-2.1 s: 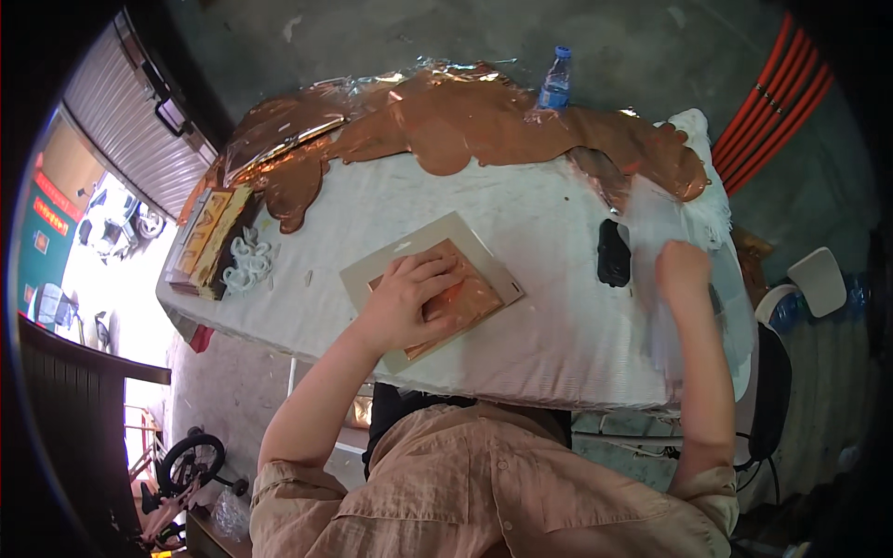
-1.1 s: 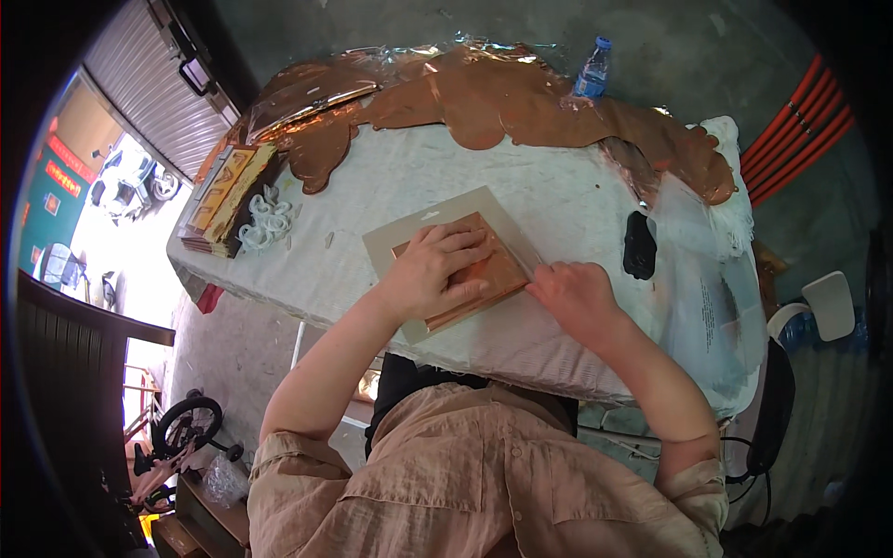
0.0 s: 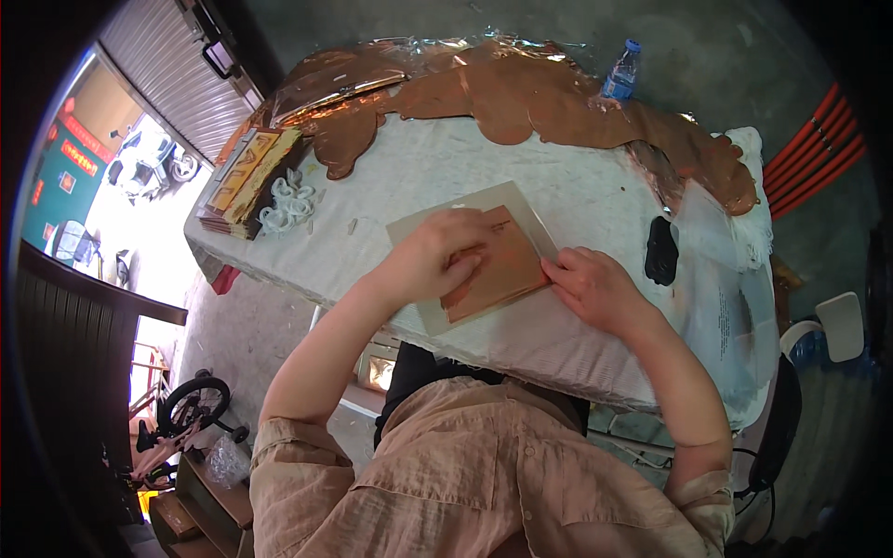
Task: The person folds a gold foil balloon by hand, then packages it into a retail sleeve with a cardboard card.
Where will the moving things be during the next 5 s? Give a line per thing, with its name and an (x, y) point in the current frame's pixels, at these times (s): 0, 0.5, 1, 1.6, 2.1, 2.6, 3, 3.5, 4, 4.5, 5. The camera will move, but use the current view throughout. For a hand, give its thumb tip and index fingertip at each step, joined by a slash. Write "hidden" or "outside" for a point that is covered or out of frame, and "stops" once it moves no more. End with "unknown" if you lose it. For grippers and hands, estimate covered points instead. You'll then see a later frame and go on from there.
left hand: (479, 268)/(497, 237) (465, 307)/(480, 269) (467, 307)/(483, 266) (470, 307)/(482, 268) (470, 302)/(486, 264) (472, 294)/(492, 258) (475, 295)/(490, 259) (473, 298)/(490, 260) (461, 347)/(472, 315) (444, 334)/(449, 322) (436, 325)/(425, 302)
right hand: (557, 289)/(546, 266) (555, 282)/(553, 268) (489, 347)/(493, 338) (478, 355)/(477, 346) (472, 348)/(473, 342) (480, 340)/(475, 328) (476, 343)/(473, 330) (749, 228)/(746, 237) (609, 334)/(624, 333) (571, 307)/(572, 292) (554, 273)/(559, 266)

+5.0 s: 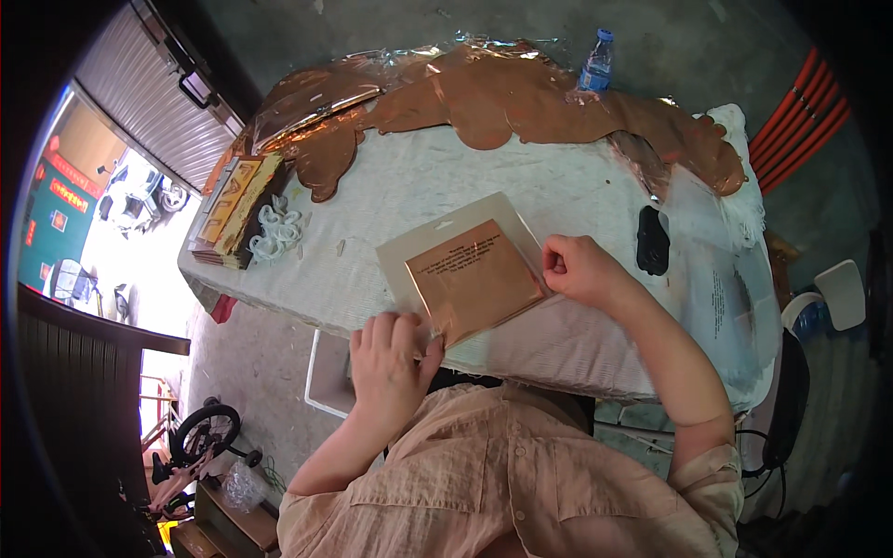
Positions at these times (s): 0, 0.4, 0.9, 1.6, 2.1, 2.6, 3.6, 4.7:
clear retail sleeve with card and folded gold balloon: (466, 272) (453, 273) (467, 215) (481, 222) (468, 214) (284, 362) (351, 371) (351, 371)
left hand: (433, 338)/(420, 317) (429, 353)/(405, 320) (409, 278)/(408, 254) (421, 280)/(422, 260) (429, 291)/(432, 259) (268, 368)/(277, 360) (382, 364)/(384, 361) (338, 174)/(331, 173)
right hand: (547, 274)/(551, 267) (543, 274)/(546, 256) (543, 252)/(541, 231) (543, 258)/(534, 239) (537, 278)/(521, 252) (539, 274)/(532, 267) (529, 276)/(523, 267) (491, 359)/(472, 325)

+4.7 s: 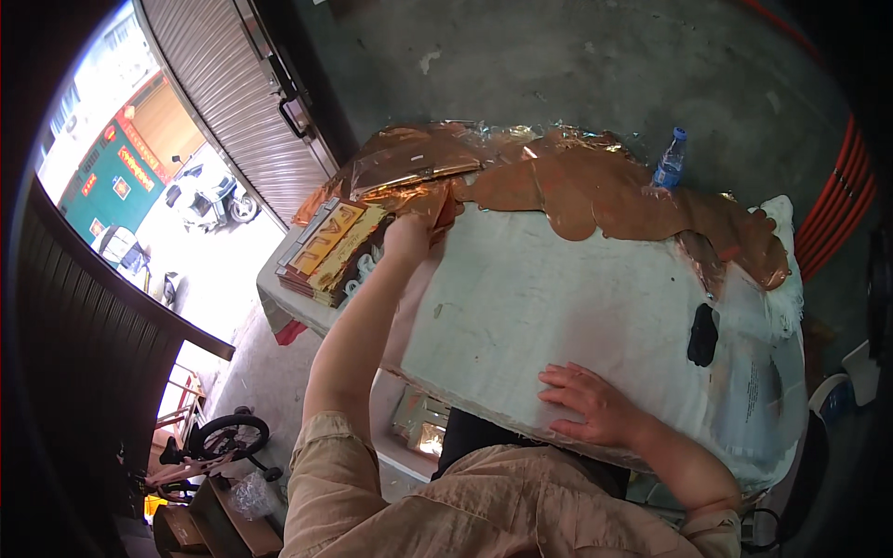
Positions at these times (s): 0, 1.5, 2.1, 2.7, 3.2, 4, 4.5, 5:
gold foil letter A balloon: (433, 209) (410, 78) (501, 344) (549, 356) (525, 344) (517, 338) (533, 339) (546, 348)
gold foil letter F balloon: (565, 184) (565, 184) (565, 184) (565, 184) (565, 184) (532, 189) (561, 168) (669, 122)
left hand: (432, 237)/(426, 235) (423, 91)/(423, 71) (609, 457)/(617, 435) (518, 316)/(523, 295) (516, 290)/(518, 276) stops
right hand: (554, 428)/(543, 396) (439, 271)/(443, 236) (625, 266)/(620, 264) (600, 309)/(592, 303) (528, 220)/(523, 211) (502, 204)/(510, 206) (554, 131)/(560, 135) outside

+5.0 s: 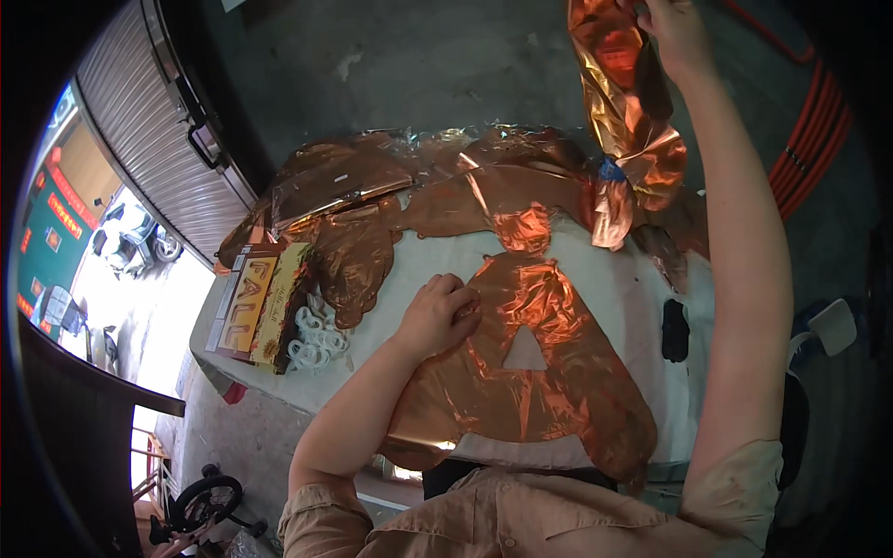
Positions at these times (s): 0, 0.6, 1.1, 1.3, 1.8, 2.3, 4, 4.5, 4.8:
gold foil letter A balloon: (519, 379) (447, 398) (454, 423) (450, 431) (459, 419) (448, 420) (437, 416) (445, 417) (445, 417)
gold foil letter F balloon: (625, 119) (539, 335) (531, 364) (524, 368) (532, 351) (523, 374) (517, 374) (525, 357) (525, 357)
left hand: (475, 317)/(473, 303) (476, 330)/(481, 306) (478, 353)/(472, 314) (475, 357)/(466, 317) (490, 341)/(483, 306) (474, 358)/(471, 315) (466, 341)/(467, 305) (483, 339)/(484, 314) (482, 345)/(485, 318)
right hand: outside (561, 416)/(537, 399) (569, 371)/(547, 353) (534, 326)/(520, 299) (544, 327)/(554, 293) (516, 361)/(518, 322) unknown

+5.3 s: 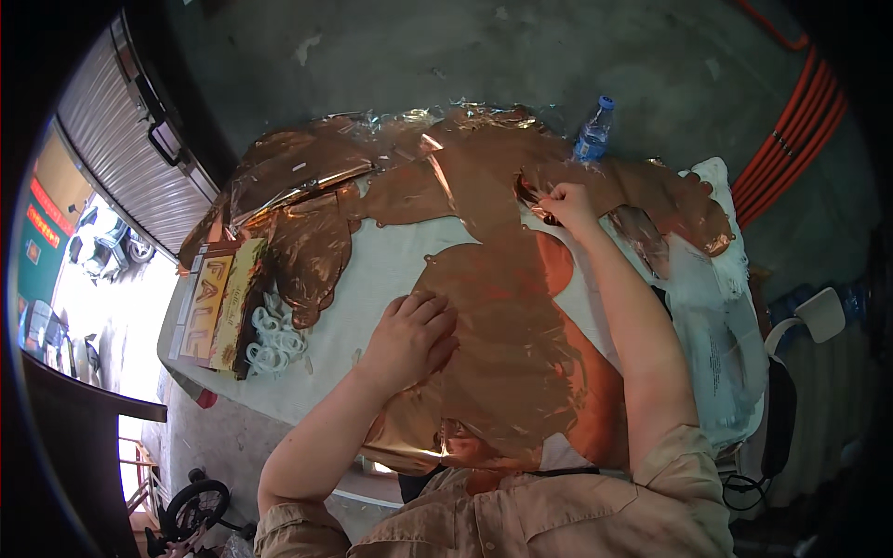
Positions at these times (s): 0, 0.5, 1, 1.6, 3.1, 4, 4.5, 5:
gold foil letter L balloon: (593, 188) (594, 187) (591, 188) (588, 188) (742, 71) (525, 370) (518, 370) (504, 364)
left hand: (452, 342)/(455, 311) (452, 341)/(457, 312) (449, 342)/(453, 313) (450, 343)/(454, 313) (439, 334)/(442, 306) (446, 330)/(447, 305) (448, 329)/(449, 304) (448, 329)/(442, 286)

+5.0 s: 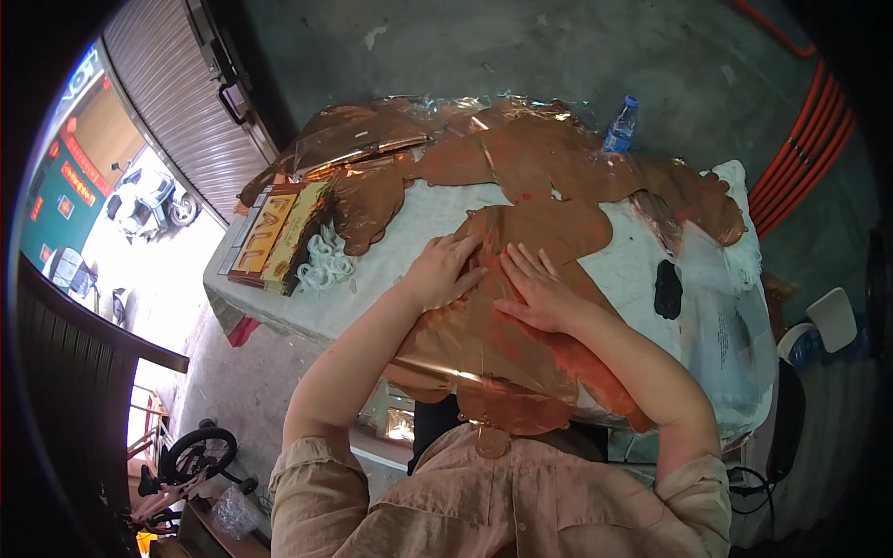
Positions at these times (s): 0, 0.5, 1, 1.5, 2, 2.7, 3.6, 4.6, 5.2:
gold foil letter L balloon: (527, 307) (523, 307) (520, 305) (517, 305) (517, 312) (518, 323) (513, 317) (511, 314) (512, 306)
left hand: (481, 275)/(480, 238) (484, 274)/(474, 216) (483, 268)/(476, 213) (481, 268)/(477, 214) (440, 319)/(433, 315) (487, 407)/(491, 403) (479, 403)/(486, 401) (473, 404)/(477, 411) (480, 245)/(482, 236)

